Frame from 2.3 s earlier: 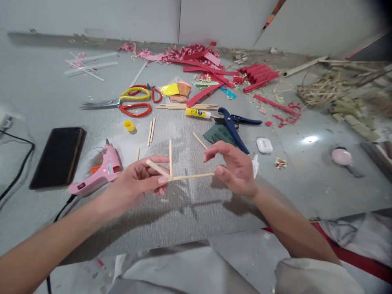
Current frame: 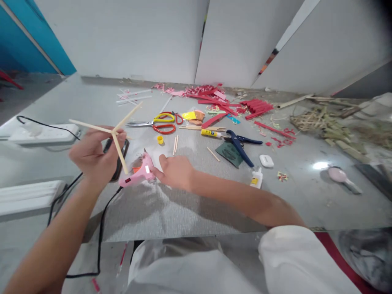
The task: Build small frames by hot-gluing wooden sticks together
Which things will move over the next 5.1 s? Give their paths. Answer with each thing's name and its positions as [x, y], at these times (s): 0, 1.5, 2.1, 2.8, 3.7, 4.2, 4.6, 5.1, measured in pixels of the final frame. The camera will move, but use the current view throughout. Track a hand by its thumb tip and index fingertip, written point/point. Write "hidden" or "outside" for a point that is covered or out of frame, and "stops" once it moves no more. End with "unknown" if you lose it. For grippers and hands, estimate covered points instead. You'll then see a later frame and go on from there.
wooden stick frame: [114, 132] [102, 131] [157, 146] [162, 160] [171, 168] stops
pink hot glue gun: [143, 170] [191, 134] [253, 152] [215, 160] [210, 174] stops
left hand: [122, 134]/[121, 134] [109, 134]/[109, 134] [160, 152]/[160, 153] [159, 161]/[161, 161] [166, 169]/[169, 166] stops
right hand: [150, 169]/[161, 165] [188, 126]/[182, 131] [265, 139]/[239, 143] [199, 167]/[203, 178] [192, 184]/[206, 195] [194, 185]/[206, 194] [195, 188]/[207, 193] [196, 189]/[206, 193]

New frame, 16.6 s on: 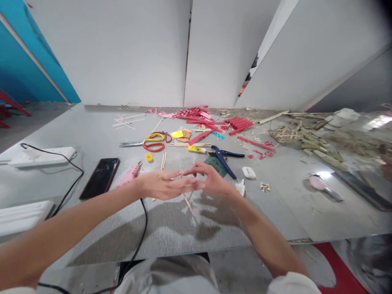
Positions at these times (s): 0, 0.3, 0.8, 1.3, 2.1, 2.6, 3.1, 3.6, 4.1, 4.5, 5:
wooden stick frame: [185, 196] [190, 200] [185, 187] [180, 192] [178, 190] [183, 177] [191, 173] [180, 186] stops
left hand: [180, 188]/[200, 202] [183, 188]/[203, 201] [142, 171]/[155, 173] [148, 180]/[158, 179] [150, 180]/[158, 180] [157, 186]/[165, 185] [157, 187]/[165, 186] [154, 186]/[158, 193] [155, 186]/[159, 193] [154, 186]/[160, 193] [161, 198]/[173, 194]
right hand: [188, 181]/[185, 178] [187, 183]/[189, 185] [185, 178]/[187, 181] [178, 187]/[183, 189] [179, 184]/[183, 188] [195, 161]/[195, 169] [200, 158]/[199, 165] [182, 182]/[182, 185] [182, 183]/[181, 186] stops

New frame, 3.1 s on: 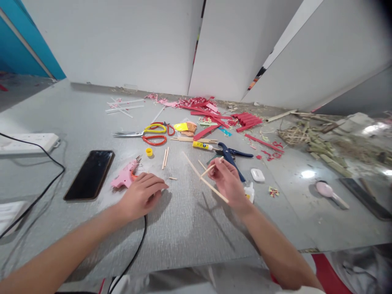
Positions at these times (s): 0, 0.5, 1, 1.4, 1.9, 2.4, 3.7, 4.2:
wooden stick frame: [201, 177] [187, 191] stops
left hand: [159, 189]/[169, 189] [155, 188]/[160, 196] [156, 188]/[161, 196] [156, 188]/[162, 196] [164, 203]/[178, 199] [172, 216]/[186, 200] [173, 223]/[189, 197] [174, 221]/[190, 196]
right hand: [214, 160]/[210, 167] [190, 186]/[190, 190] [189, 186]/[188, 190] [188, 187]/[186, 191] [188, 188]/[186, 191] [188, 187]/[187, 190] [192, 191]/[189, 194] [191, 191]/[190, 194]

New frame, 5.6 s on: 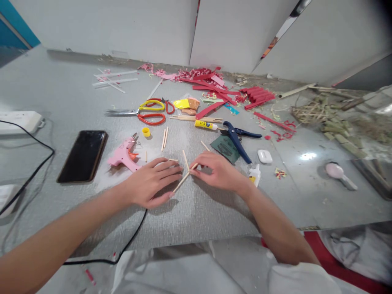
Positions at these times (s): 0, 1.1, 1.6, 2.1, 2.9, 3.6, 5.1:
wooden stick frame: [189, 171] [209, 167] [199, 165] [195, 164] [194, 159] [195, 167] [187, 177]
left hand: [172, 194]/[185, 178] [169, 183]/[182, 179] [163, 176]/[174, 176] [162, 174]/[171, 176] [156, 175]/[160, 183] [156, 175]/[163, 182] [146, 162]/[150, 169]
right hand: [191, 171]/[190, 173] [209, 150]/[208, 158] [202, 161]/[199, 162] [198, 163]/[193, 156] [209, 159]/[203, 150] [196, 166]/[197, 166] unknown

